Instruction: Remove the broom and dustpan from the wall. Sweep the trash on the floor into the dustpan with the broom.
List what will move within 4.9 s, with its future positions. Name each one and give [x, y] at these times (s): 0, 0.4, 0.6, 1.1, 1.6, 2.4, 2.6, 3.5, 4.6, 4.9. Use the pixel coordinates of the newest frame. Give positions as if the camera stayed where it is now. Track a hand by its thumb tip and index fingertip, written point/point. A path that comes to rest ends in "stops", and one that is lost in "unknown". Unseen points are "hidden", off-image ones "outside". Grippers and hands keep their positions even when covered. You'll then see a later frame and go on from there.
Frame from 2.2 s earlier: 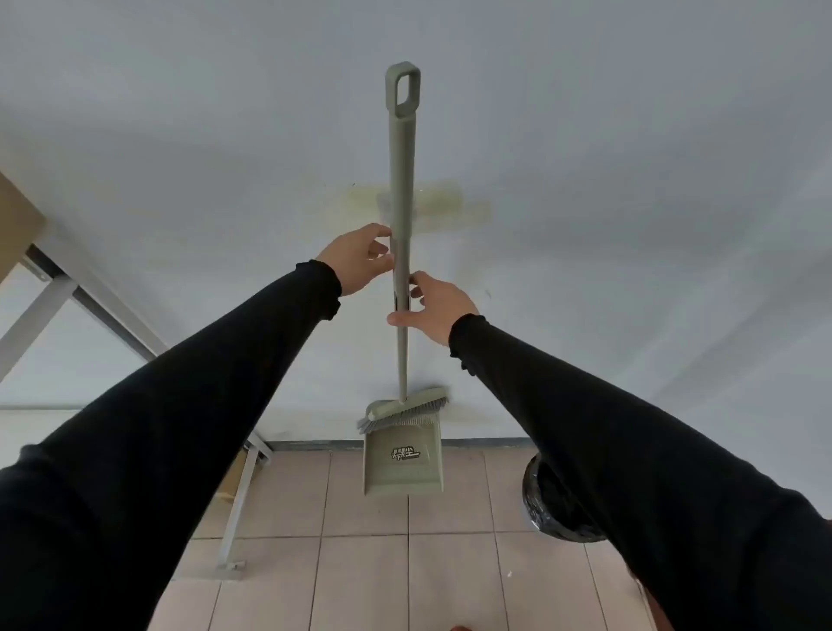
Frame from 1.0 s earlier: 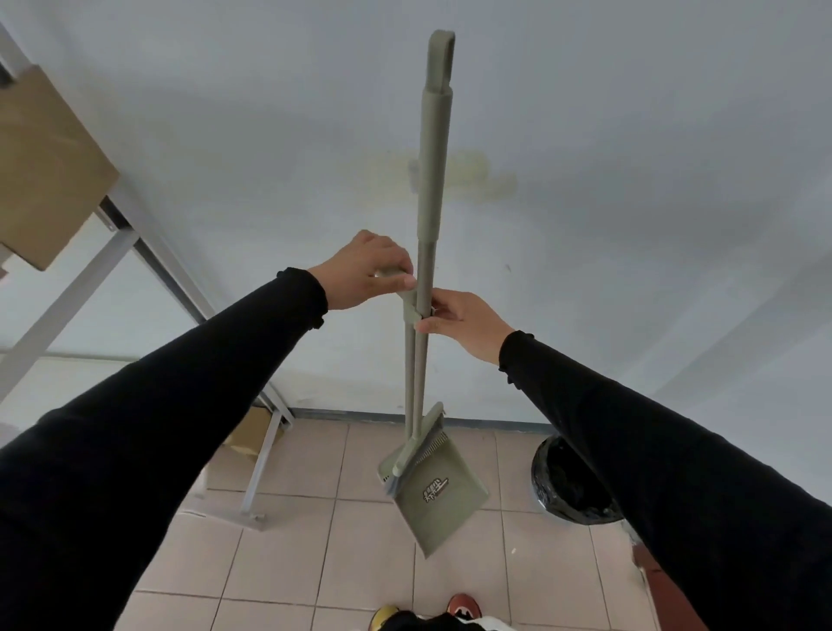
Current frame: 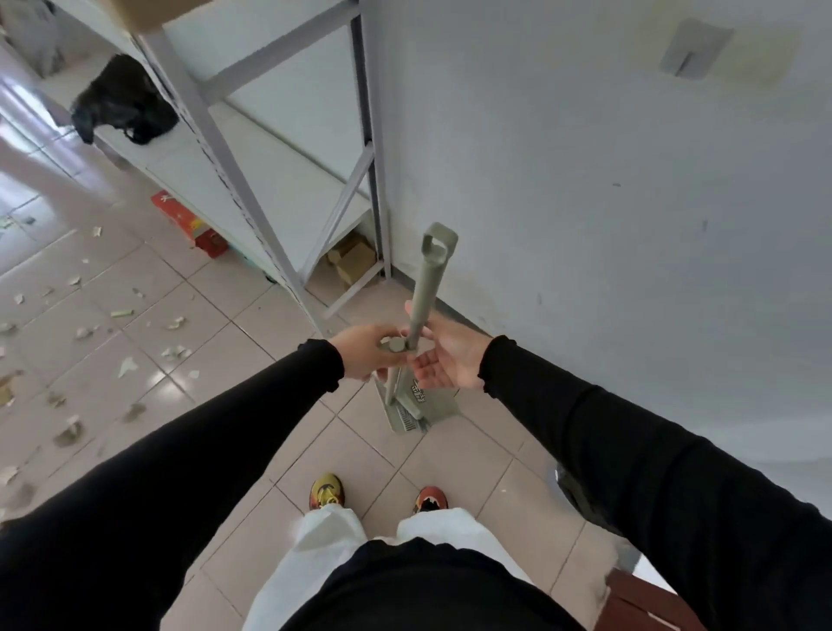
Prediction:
grey-green broom: [413, 336] [286, 412] [196, 459] [76, 440] [98, 419] [31, 520] [28, 506] outside outside outside
grey-green long-handled dustpan: [419, 397] [289, 467] [198, 475] [35, 500] outside outside outside outside outside outside
left hand: [415, 358]/[415, 344] [289, 444]/[290, 445] [210, 487]/[224, 464] [25, 528]/[28, 504] outside outside outside outside outside outside
right hand: [410, 313]/[400, 339] [267, 407]/[267, 411] [189, 462]/[183, 464] [87, 447]/[84, 443] [111, 436]/[127, 419] [65, 521]/[74, 517] [47, 519]/[62, 506] outside outside outside

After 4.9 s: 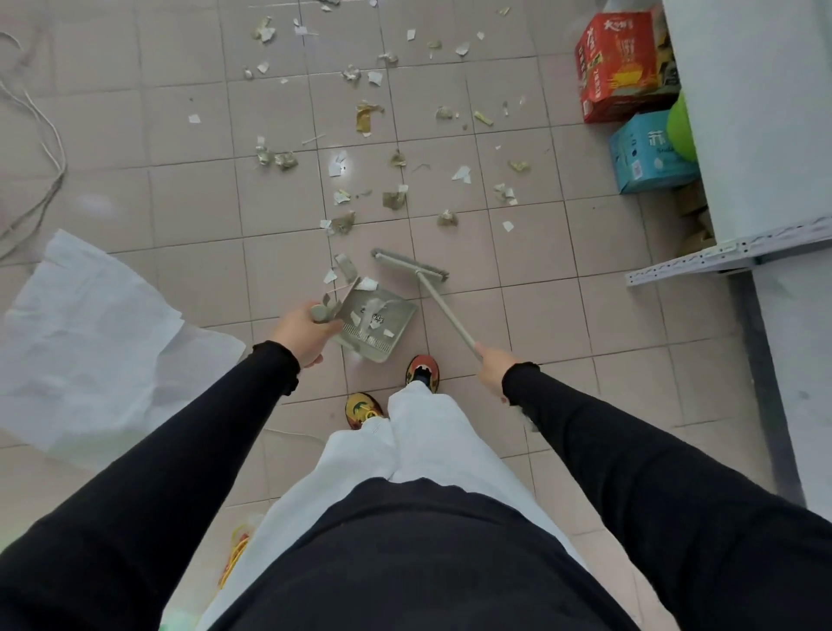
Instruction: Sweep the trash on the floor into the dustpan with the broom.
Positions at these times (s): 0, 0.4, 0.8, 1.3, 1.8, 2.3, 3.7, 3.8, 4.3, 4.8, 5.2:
grey-green broom: [462, 330] [479, 343] [437, 301] [353, 314] [241, 345] [222, 341] [268, 197] [257, 198] [201, 151] [196, 96] [242, 73]
grey-green long-handled dustpan: [372, 320] [369, 303] [315, 298] [177, 260] [163, 257] [152, 253] [188, 132] [177, 125] [136, 95] [58, 30] [103, 11]
left hand: [339, 319]/[336, 321] [323, 314]/[322, 318] [254, 293]/[254, 298] [123, 233]/[118, 236] [128, 223]/[121, 223] [116, 219]/[115, 220] [154, 85]/[156, 89] [154, 82]/[154, 87] [73, 61]/[94, 68] outside outside
right hand: [487, 367]/[475, 346] [521, 387]/[502, 364] [458, 344]/[454, 319] [342, 354]/[359, 338] [237, 390]/[244, 374] [213, 379]/[229, 366] [255, 226]/[272, 222] [242, 223]/[257, 229] [184, 195]/[212, 186] [179, 123]/[211, 120] [224, 99]/[249, 101]

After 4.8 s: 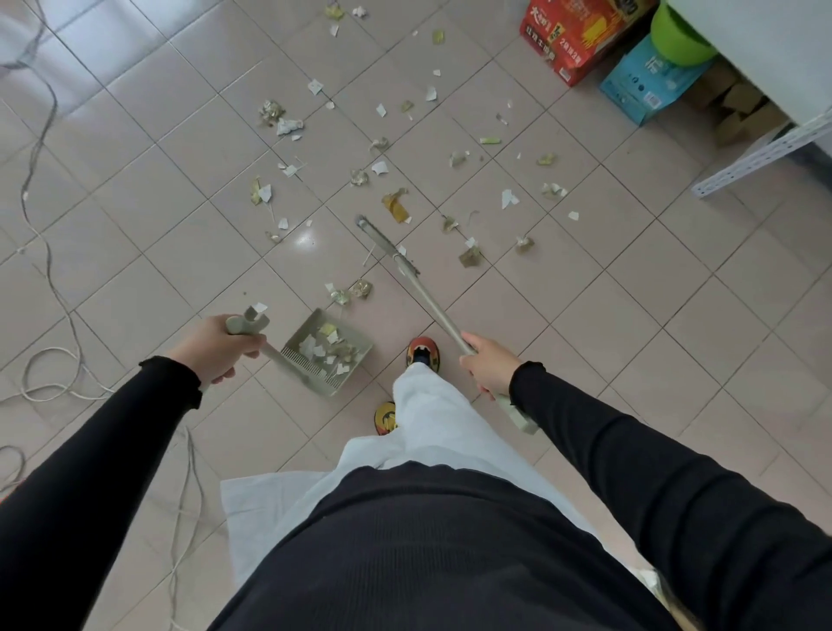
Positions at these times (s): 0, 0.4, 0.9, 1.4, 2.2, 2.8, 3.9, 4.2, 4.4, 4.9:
grey-green broom: [445, 321] [451, 273] [396, 333] [337, 357] [328, 364] [345, 335] [293, 282] [321, 279] [328, 280] [285, 267]
grey-green long-handled dustpan: [320, 353] [313, 305] [292, 292] [249, 310] [243, 334] [229, 290] [149, 201] [181, 212] [198, 236] [183, 312]
left hand: [258, 341]/[259, 340] [244, 291]/[245, 293] [235, 269]/[235, 270] [204, 297]/[207, 297] [191, 316]/[193, 316] [155, 294]/[161, 292] [95, 224]/[103, 219] [117, 225]/[124, 222] [123, 247]/[133, 246] [116, 330]/[118, 337]
right hand: [465, 357]/[461, 330] [469, 308]/[464, 290] [424, 366]/[411, 357] [363, 391]/[358, 378] [352, 397]/[348, 387] [360, 373]/[360, 352] [312, 300]/[300, 301] [333, 307]/[343, 291] [334, 310]/[347, 292] [300, 303]/[305, 283]

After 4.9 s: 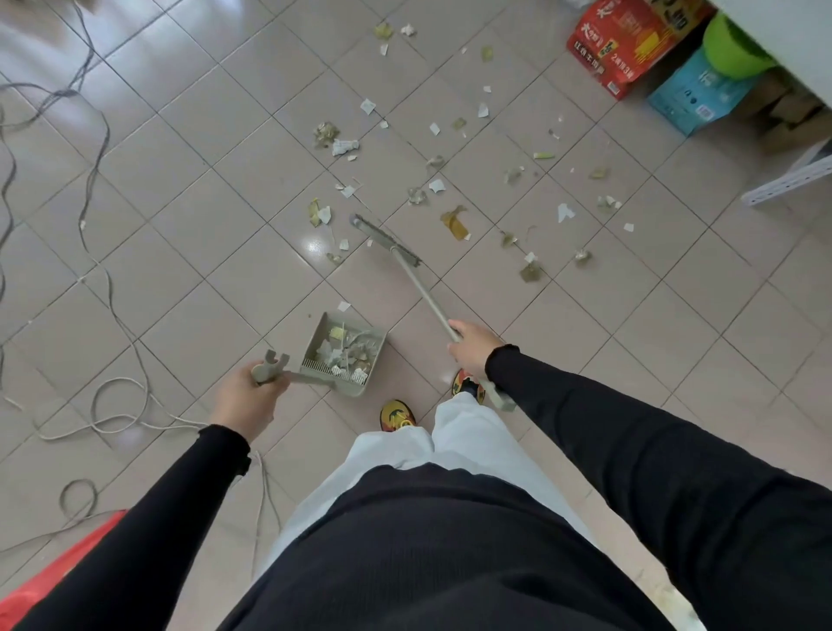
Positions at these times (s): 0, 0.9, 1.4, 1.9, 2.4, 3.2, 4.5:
grey-green broom: [433, 306] [414, 294] [379, 185] [369, 206] [338, 231] [320, 257] [356, 56]
grey-green long-handled dustpan: [338, 355] [315, 320] [301, 230] [260, 204] [244, 206] [238, 213] [266, 95]
left hand: [282, 378]/[282, 384] [256, 321]/[255, 328] [240, 230]/[241, 236] [212, 194]/[211, 205] [205, 187]/[203, 198] [196, 197]/[195, 203] [214, 66]/[215, 77]
right hand: [456, 342]/[449, 320] [444, 325]/[436, 312] [408, 212]/[400, 202] [413, 220]/[397, 215] [346, 262]/[346, 255] [353, 289]/[347, 278] [371, 88]/[371, 81]

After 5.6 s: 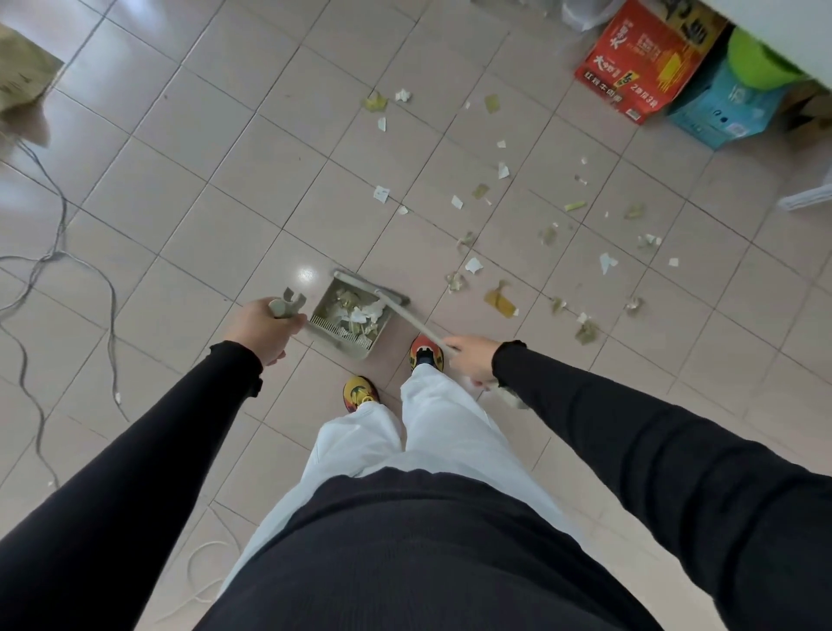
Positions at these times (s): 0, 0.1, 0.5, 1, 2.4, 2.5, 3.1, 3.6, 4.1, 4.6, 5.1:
grey-green broom: [422, 329] [429, 343] [411, 327] [426, 309] [415, 293] [427, 260] [456, 24] [453, 99] [473, 198] [408, 264] [404, 274]
grey-green long-handled dustpan: [346, 316] [343, 318] [341, 317] [326, 323] [327, 295] [332, 271] [365, 140] [361, 139] [341, 189] [335, 217] [343, 222]
left hand: [300, 317]/[298, 320] [297, 319]/[295, 322] [295, 319]/[293, 318] [261, 320]/[262, 317] [269, 281]/[270, 280] [276, 262]/[276, 264] [308, 160]/[310, 159] [302, 158]/[304, 157] [290, 173]/[288, 174] [301, 185]/[298, 187] [302, 193]/[301, 193]
right hand: [464, 363]/[448, 355] [473, 374]/[454, 359] [435, 360]/[424, 360] [448, 349]/[444, 323] [440, 334]/[437, 306] [450, 301]/[448, 273] [480, 60]/[481, 52] [505, 122]/[488, 121] [510, 244]/[503, 224] [436, 300]/[423, 291] [423, 308]/[413, 298]

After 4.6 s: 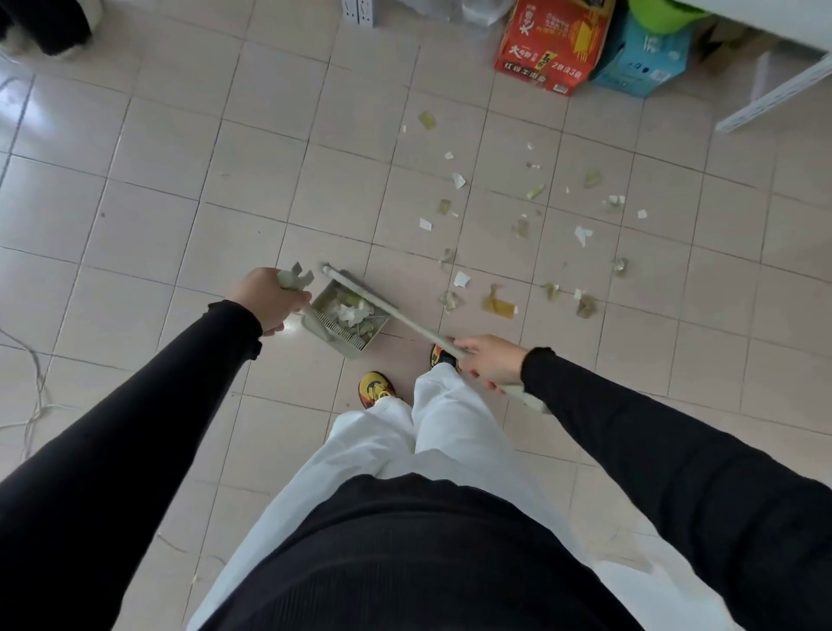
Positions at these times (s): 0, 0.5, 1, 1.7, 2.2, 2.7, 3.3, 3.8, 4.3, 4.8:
grey-green broom: [429, 336] [428, 346] [514, 289] [555, 182] [570, 218] [566, 246] [554, 231] [508, 123] [489, 50] [477, 121]
grey-green long-handled dustpan: [345, 315] [353, 317] [400, 294] [465, 206] [468, 200] [468, 206] [450, 179] [374, 103] [374, 72] [376, 69]
left hand: [301, 297]/[298, 300] [306, 306]/[304, 304] [343, 291]/[346, 284] [414, 177]/[411, 177] [420, 177]/[413, 181] [414, 189]/[409, 191] [395, 157]/[391, 156] [321, 81]/[322, 82] [320, 53]/[322, 52] [325, 45]/[327, 45]
right hand: [469, 363]/[451, 356] [458, 374]/[443, 364] [542, 340]/[536, 311] [572, 220]/[566, 216] [605, 256]/[586, 235] [609, 290]/[589, 267] [604, 275]/[583, 254] [520, 166]/[523, 150] [495, 86]/[497, 80] [509, 146]/[497, 142]

